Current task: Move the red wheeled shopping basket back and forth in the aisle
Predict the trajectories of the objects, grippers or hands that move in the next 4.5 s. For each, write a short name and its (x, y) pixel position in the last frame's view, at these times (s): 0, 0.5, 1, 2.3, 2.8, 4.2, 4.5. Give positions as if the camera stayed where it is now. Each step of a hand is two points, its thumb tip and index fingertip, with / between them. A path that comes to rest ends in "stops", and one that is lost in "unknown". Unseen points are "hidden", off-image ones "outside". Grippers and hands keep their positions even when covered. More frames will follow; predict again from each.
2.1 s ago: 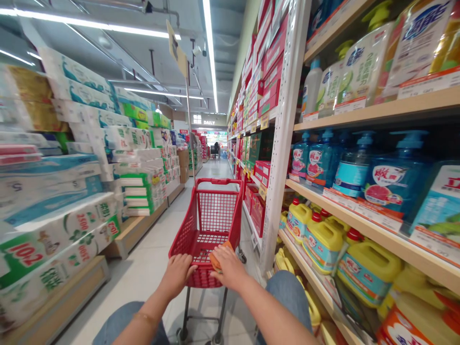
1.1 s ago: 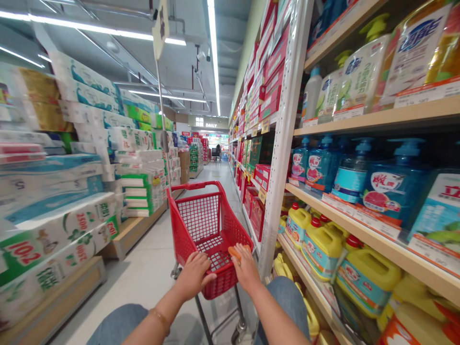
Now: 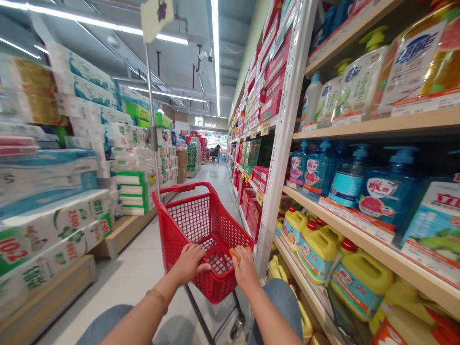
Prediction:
red wheeled shopping basket: (203, 238) (200, 241) (196, 242) (195, 248) (199, 247) (206, 245) (207, 243)
small orange cloth: (239, 255) (243, 256) (246, 252) (213, 244) (220, 240) (199, 236) (216, 235)
left hand: (211, 265)/(205, 260) (212, 255)/(206, 253) (209, 247)/(203, 249) (200, 243)/(195, 247) (195, 241)/(189, 246) (178, 242)/(169, 242) (172, 244)/(163, 240)
right hand: (236, 257)/(234, 246) (240, 257)/(238, 248) (243, 254)/(244, 244) (208, 247)/(210, 235) (214, 244)/(215, 234) (194, 243)/(196, 229) (210, 239)/(209, 228)

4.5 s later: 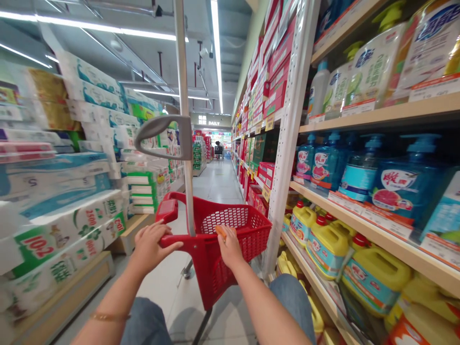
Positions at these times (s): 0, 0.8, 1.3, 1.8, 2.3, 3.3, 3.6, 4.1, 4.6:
red wheeled shopping basket: (214, 240) (210, 237) (200, 230) (198, 230) (200, 232) (207, 234) (207, 233) (210, 235) (214, 235)
small orange cloth: (223, 232) (219, 231) (215, 239) (222, 228) (232, 226) (224, 219) (209, 221) (220, 218) (219, 225)
left hand: (181, 241)/(172, 237) (192, 251)/(186, 235) (196, 243)/(200, 239) (201, 238)/(198, 229) (186, 231)/(175, 216) (200, 237)/(192, 228) (200, 235)/(194, 228) (203, 235)/(195, 232) (212, 238)/(203, 239)
right hand: (217, 236)/(215, 225) (218, 236)/(217, 222) (212, 245)/(219, 227) (218, 233)/(215, 222) (226, 231)/(227, 219) (215, 221)/(217, 211) (198, 227)/(202, 214) (213, 220)/(215, 209) (213, 229)/(213, 216)

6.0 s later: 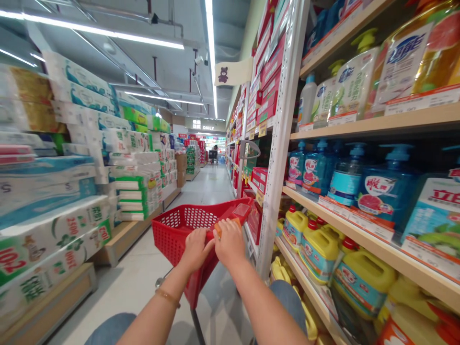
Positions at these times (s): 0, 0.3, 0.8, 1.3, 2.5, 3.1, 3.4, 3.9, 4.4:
red wheeled shopping basket: (200, 238) (198, 241) (196, 246) (195, 253) (204, 249) (208, 245) (209, 246) (213, 239) (213, 237)
small orange cloth: (224, 228) (233, 228) (235, 228) (236, 231) (218, 243) (202, 253) (219, 243) (220, 253) (222, 259)
left hand: (213, 239)/(211, 232) (207, 237)/(209, 233) (207, 239)/(206, 239) (199, 246)/(197, 249) (191, 259)/(185, 268) (184, 270)/(179, 278) (189, 276)/(186, 288) (202, 274)/(197, 279) (196, 268)/(193, 273)
right hand: (216, 230)/(218, 222) (226, 228)/(227, 222) (228, 230)/(229, 223) (229, 234)/(231, 224) (207, 252)/(209, 240) (196, 258)/(198, 246) (212, 246)/(213, 239) (212, 260)/(212, 251) (213, 267)/(214, 258)

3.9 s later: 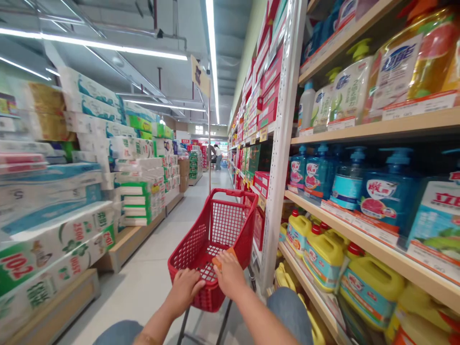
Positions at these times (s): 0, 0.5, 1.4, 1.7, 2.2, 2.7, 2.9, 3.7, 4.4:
red wheeled shopping basket: (216, 244) (216, 242) (215, 245) (216, 244) (214, 245) (209, 245) (208, 247) (198, 252) (197, 255)
small orange cloth: (224, 258) (225, 264) (238, 266) (228, 273) (228, 275) (229, 273) (238, 269) (237, 265) (227, 257)
left hand: (205, 280)/(200, 285) (200, 274)/(196, 278) (208, 282)/(202, 284) (217, 286)/(211, 289) (223, 288)/(215, 279) (222, 279)/(216, 272) (214, 269)/(211, 262) (207, 261)/(201, 261) (201, 257)/(195, 258)
right hand: (215, 265)/(215, 256) (216, 272)/(217, 263) (234, 270)/(232, 261) (223, 279)/(221, 269) (223, 278)/(222, 268) (225, 277)/(224, 267) (235, 271)/(230, 267) (231, 267)/(232, 257) (223, 264)/(224, 249)

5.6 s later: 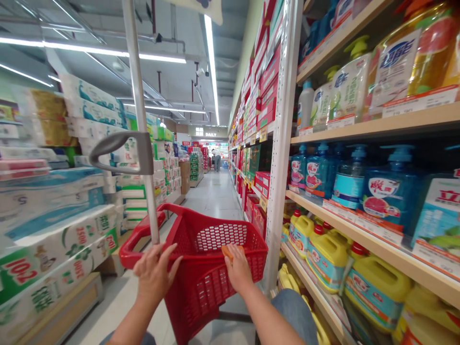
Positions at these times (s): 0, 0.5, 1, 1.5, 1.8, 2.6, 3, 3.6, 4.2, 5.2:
red wheeled shopping basket: (203, 263) (205, 263) (207, 263) (207, 261) (205, 257) (199, 245) (195, 247) (197, 249) (203, 247) (206, 251)
small orange cloth: (230, 252) (212, 253) (211, 251) (211, 248) (213, 248) (226, 238) (216, 244) (213, 251) (224, 242) (207, 233)
left hand: (178, 255)/(172, 243) (166, 257)/(156, 252) (167, 261)/(153, 262) (167, 261)/(154, 261) (172, 275)/(168, 260) (200, 260)/(195, 246) (198, 260)/(196, 240) (182, 248)/(179, 233) (180, 248)/(173, 235) (193, 249)/(184, 244)
right hand: (226, 257)/(226, 244) (209, 258)/(211, 244) (206, 255)/(207, 242) (206, 253)/(207, 240) (211, 252)/(208, 239) (223, 244)/(228, 231) (208, 251)/(204, 240) (205, 260)/(207, 240) (215, 254)/(219, 234) (198, 239)/(201, 227)

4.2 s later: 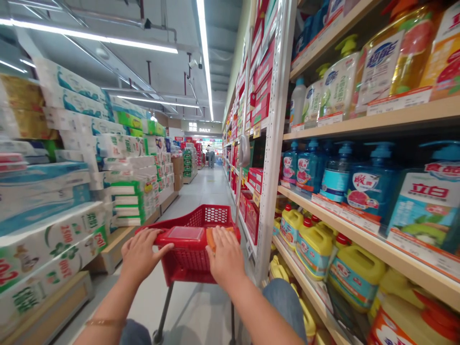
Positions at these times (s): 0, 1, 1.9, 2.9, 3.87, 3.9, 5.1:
red wheeled shopping basket: (195, 241) (198, 245) (205, 246) (199, 244) (187, 249) (186, 249) (197, 257)
small orange cloth: (216, 237) (199, 228) (206, 229) (218, 231) (223, 229) (222, 229) (217, 240)
left hand: (171, 244)/(164, 231) (185, 244)/(176, 240) (199, 247)/(188, 249) (210, 249)/(207, 242) (210, 242)/(205, 240) (211, 242)/(207, 241) (183, 257)/(177, 266)
right hand: (207, 248)/(211, 229) (190, 234)/(193, 222) (199, 233)/(200, 223) (211, 234)/(211, 226) (214, 237)/(217, 228) (212, 239)/(215, 228) (210, 248)/(210, 237)

